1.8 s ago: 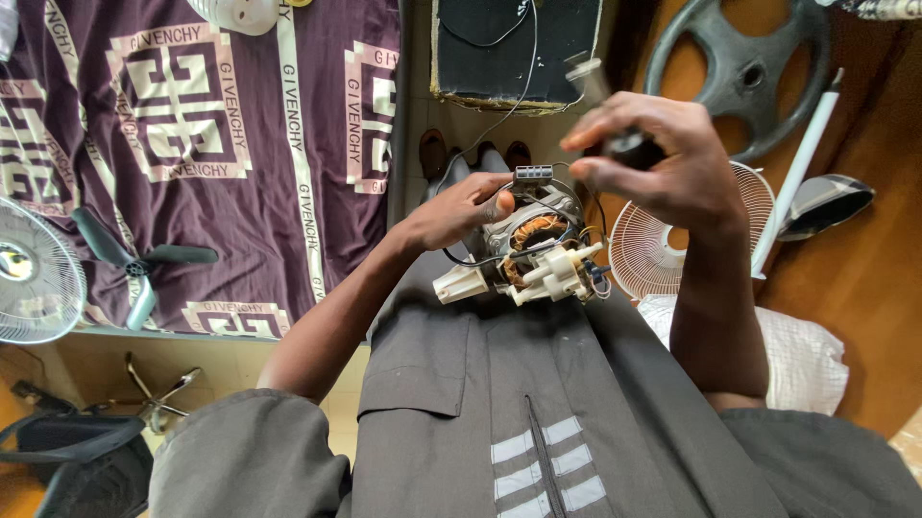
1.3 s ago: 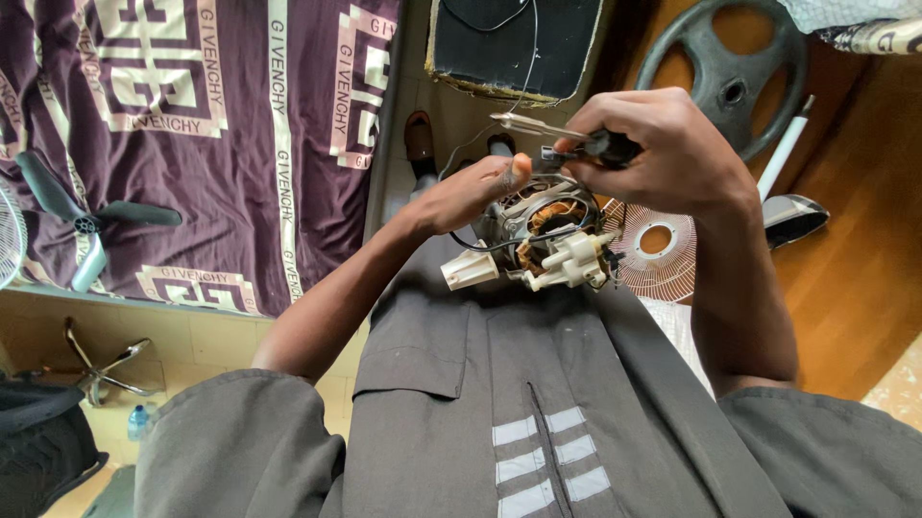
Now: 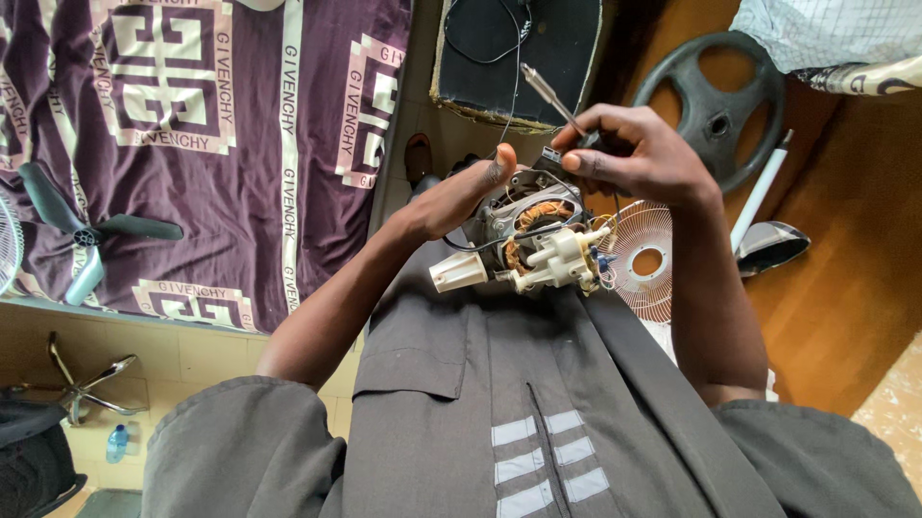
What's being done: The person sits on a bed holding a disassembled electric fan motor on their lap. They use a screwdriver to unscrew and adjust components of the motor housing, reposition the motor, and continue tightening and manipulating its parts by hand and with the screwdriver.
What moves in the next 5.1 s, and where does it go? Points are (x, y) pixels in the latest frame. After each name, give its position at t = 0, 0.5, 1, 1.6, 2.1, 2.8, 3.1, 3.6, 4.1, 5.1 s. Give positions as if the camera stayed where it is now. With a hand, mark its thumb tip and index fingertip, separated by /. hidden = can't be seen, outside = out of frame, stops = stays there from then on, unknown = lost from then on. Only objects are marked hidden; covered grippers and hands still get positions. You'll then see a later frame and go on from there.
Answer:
electric fan motor: (533, 233) (512, 220) (514, 213) (541, 143) (504, 145) (446, 191) (429, 182) (427, 183) (444, 190) (459, 231)
black-handled soldering iron (screwdriver-like tool): (579, 129) (593, 154) (597, 179) (636, 165) (588, 168) (624, 206) (562, 221) (547, 202) (582, 208) (602, 233)
small black wired capacitor: (555, 161) (535, 151) (559, 160) (603, 134) (568, 140) (517, 215) (512, 213) (509, 210) (535, 210) (530, 227)
left hand: (498, 159)/(530, 189) (489, 139)/(509, 154) (566, 119)/(569, 146) (447, 178)/(480, 137) (412, 155)/(475, 124) (355, 176)/(433, 167) (336, 182)/(415, 166) (329, 183)/(406, 161) (341, 181)/(419, 161) (366, 198)/(437, 160)
right hand: (568, 160)/(560, 147) (575, 180)/(569, 165) (570, 209)/(569, 199) (595, 183)/(594, 171) (542, 195)/(555, 177) (576, 223)/(585, 199) (524, 246)/(529, 211) (498, 247)/(516, 191) (524, 249)/(550, 190) (539, 275)/(563, 216)

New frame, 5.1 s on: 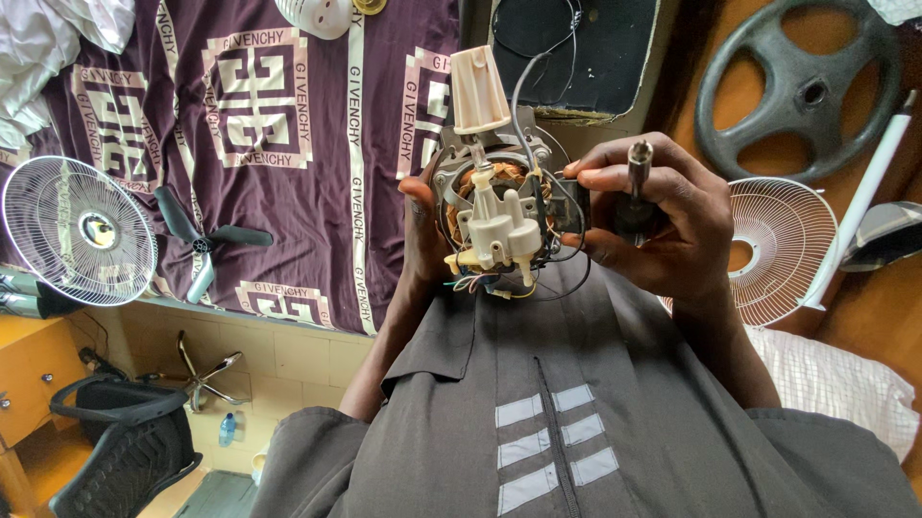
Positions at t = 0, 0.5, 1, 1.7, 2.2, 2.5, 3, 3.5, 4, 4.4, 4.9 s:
electric fan motor: (493, 209) (497, 206) (502, 212) (513, 208) (520, 206) (515, 207) (512, 198) (512, 199) (529, 208) (540, 225) (552, 223)
black-handled soldering iron (screwdriver-like tool): (635, 194) (635, 196) (647, 219) (659, 205) (664, 216) (660, 212) (653, 197) (650, 214) (676, 254) (689, 258) (715, 242)
small black wired capacitor: (571, 206) (570, 203) (578, 213) (585, 201) (592, 206) (590, 207) (586, 207) (577, 205) (592, 228) (607, 237) (628, 232)
left hand: (405, 183)/(477, 148) (409, 186)/(476, 152) (416, 186)/(485, 151) (466, 223)/(480, 152) (476, 219)/(490, 148) (463, 221)/(493, 153) (458, 210)/(496, 168) (461, 192)/(506, 170) (479, 208)/(515, 154) (498, 245)/(519, 161) (520, 236)/(527, 171)
right hand: (571, 245)/(592, 180) (573, 236)/(592, 175) (578, 243)/(599, 189) (581, 226)/(606, 175) (586, 236)/(612, 182) (582, 247)/(613, 181) (571, 251)/(597, 186) (565, 242)/(598, 193) (591, 261)/(620, 225) (609, 265)/(640, 225) (630, 248)/(661, 215)

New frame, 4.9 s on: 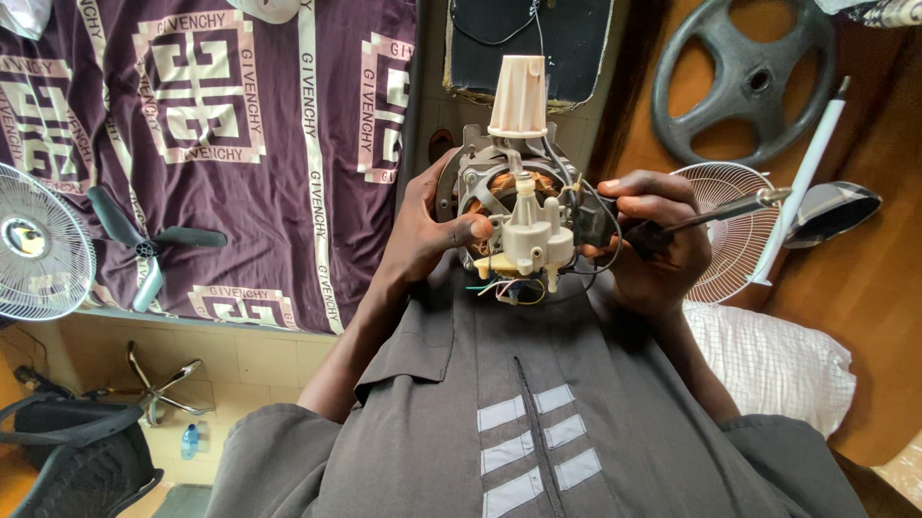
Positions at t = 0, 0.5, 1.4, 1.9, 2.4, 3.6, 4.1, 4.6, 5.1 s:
electric fan motor: (519, 213) (515, 214) (523, 210) (517, 204) (513, 193) (514, 193) (507, 209) (506, 194) (506, 204)
black-handled soldering iron (screwdriver-like tool): (677, 227) (675, 235) (690, 222) (677, 208) (685, 177) (679, 211) (668, 228) (711, 223) (661, 250)
small black wired capacitor: (594, 220) (587, 225) (601, 221) (596, 211) (599, 184) (592, 200) (583, 214) (621, 224) (600, 221)
left hand: (487, 228)/(492, 161) (483, 231)/(488, 159) (495, 222)/(500, 155) (496, 222)/(491, 153) (482, 201)/(495, 147) (460, 192)/(505, 165) (460, 198)/(499, 153) (465, 213)/(492, 145) (469, 225)/(486, 153)
right hand: (596, 236)/(626, 202) (583, 245)/(618, 214) (591, 248)/(626, 212) (590, 232)/(620, 198) (593, 215)/(621, 172) (588, 236)/(618, 196) (575, 250)/(611, 210) (634, 252)/(653, 198) (561, 246)/(611, 212)

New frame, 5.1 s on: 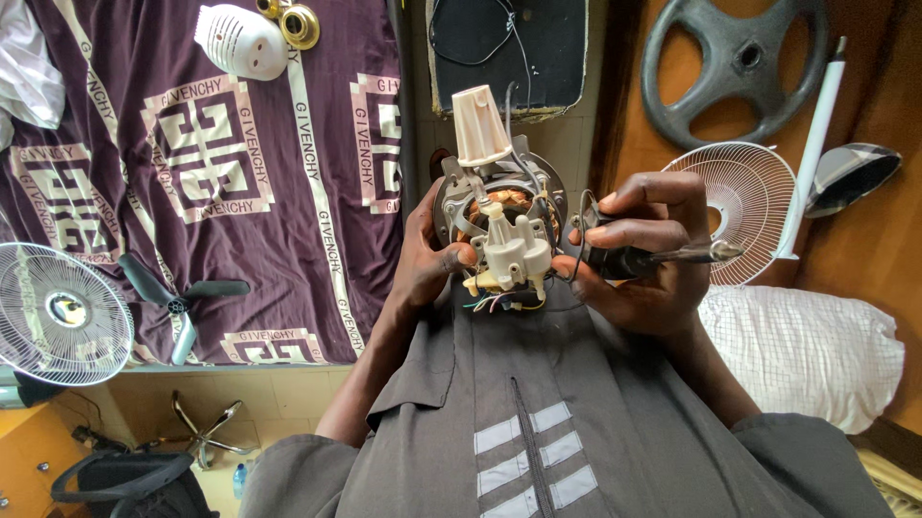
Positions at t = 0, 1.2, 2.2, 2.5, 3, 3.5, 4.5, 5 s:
electric fan motor: (501, 227) (503, 227) (503, 216) (504, 214) (503, 212) (488, 200) (492, 206) (496, 214)
black-handled soldering iron (screwdriver-like tool): (655, 259) (655, 202) (671, 183) (675, 194) (676, 185) (649, 195) (613, 188) (639, 200)
small black wired capacitor: (591, 237) (571, 220) (597, 192) (586, 201) (590, 191) (571, 205) (554, 206) (572, 224)
left hand: (465, 256)/(477, 179) (472, 248)/(479, 172) (479, 236)/(483, 173) (478, 233)/(483, 173) (474, 229)/(483, 175) (449, 219)/(464, 161) (449, 221)/(468, 167) (453, 228)/(477, 170)
right hand: (558, 265)/(599, 229) (573, 259)/(594, 211) (604, 221)/(619, 180) (595, 236)/(615, 190) (606, 221)/(616, 181) (580, 232)/(595, 204) (565, 227)/(575, 200) (587, 250)/(596, 211)

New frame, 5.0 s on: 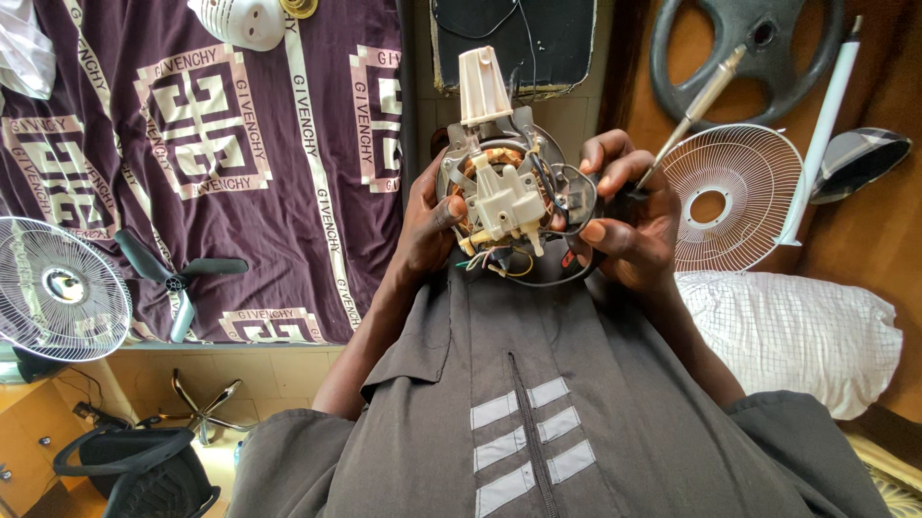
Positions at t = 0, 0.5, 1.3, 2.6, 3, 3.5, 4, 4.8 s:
electric fan motor: (498, 190) (501, 212) (501, 216) (490, 204) (491, 200) (491, 201) (493, 187) (467, 175)
black-handled soldering iron (screwdriver-like tool): (648, 173) (678, 191) (656, 202) (635, 182) (645, 180) (660, 178) (643, 153) (595, 135)
small black wired capacitor: (578, 199) (598, 203) (572, 214) (555, 194) (563, 188) (581, 185) (588, 166) (549, 161)
left hand: (455, 202)/(479, 144) (464, 235)/(478, 157) (462, 243)/(475, 159) (449, 219)/(475, 161) (456, 215)/(469, 152) (449, 213)/(473, 156) (455, 205)/(475, 148) (430, 197)/(444, 146)
right hand: (592, 225)/(603, 185) (600, 236)/(625, 192) (580, 254)/(596, 208) (553, 226)/(573, 201) (569, 218)/(580, 196) (595, 211)/(607, 179) (590, 192)/(594, 127) (575, 158)/(550, 124)

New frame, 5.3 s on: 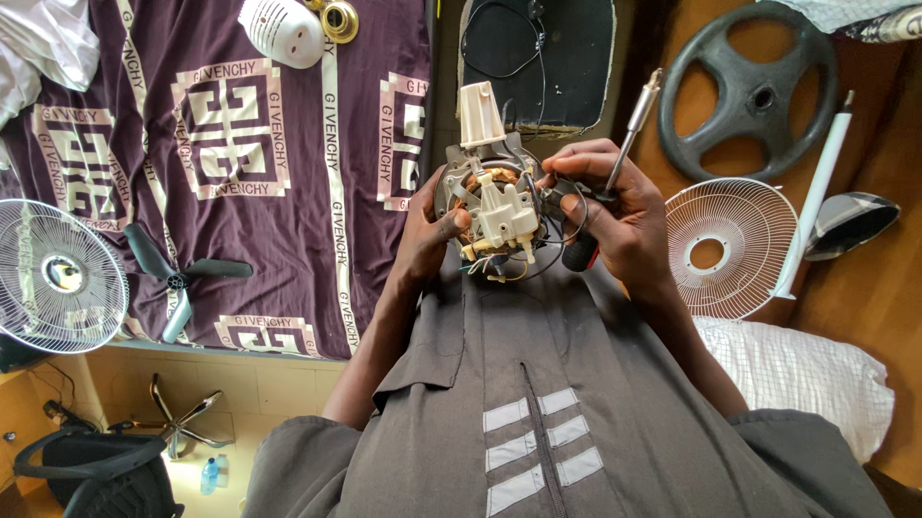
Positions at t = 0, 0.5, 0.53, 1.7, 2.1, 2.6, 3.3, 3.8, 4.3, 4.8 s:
electric fan motor: (494, 201) (486, 200) (485, 201) (471, 206) (474, 208) (483, 207) (485, 214) (497, 205) (505, 205) (515, 208)
black-handled soldering iron (screwdriver-like tool): (612, 178) (613, 179) (614, 178) (572, 212) (590, 206) (593, 214) (595, 226) (595, 233) (631, 208) (651, 190)
small black wired capacitor: (553, 196) (543, 201) (543, 203) (536, 211) (540, 208) (550, 211) (551, 211) (558, 203) (571, 195) (587, 197)
left hand: (465, 217)/(476, 169) (453, 215)/(469, 167) (451, 216)/(468, 167) (432, 219)/(463, 181) (437, 223)/(459, 172) (442, 224)/(468, 178) (449, 226)/(465, 174) (462, 219)/(468, 171) (479, 217)/(474, 171) (492, 222)/(488, 170)
right hand: (566, 199)/(557, 166) (552, 191)/(561, 171) (549, 191)/(561, 175) (539, 240)/(531, 201) (548, 241)/(542, 199) (553, 241)/(549, 197) (557, 247)/(551, 208) (568, 240)/(554, 203) (572, 214)/(575, 184) (611, 211)/(594, 186)

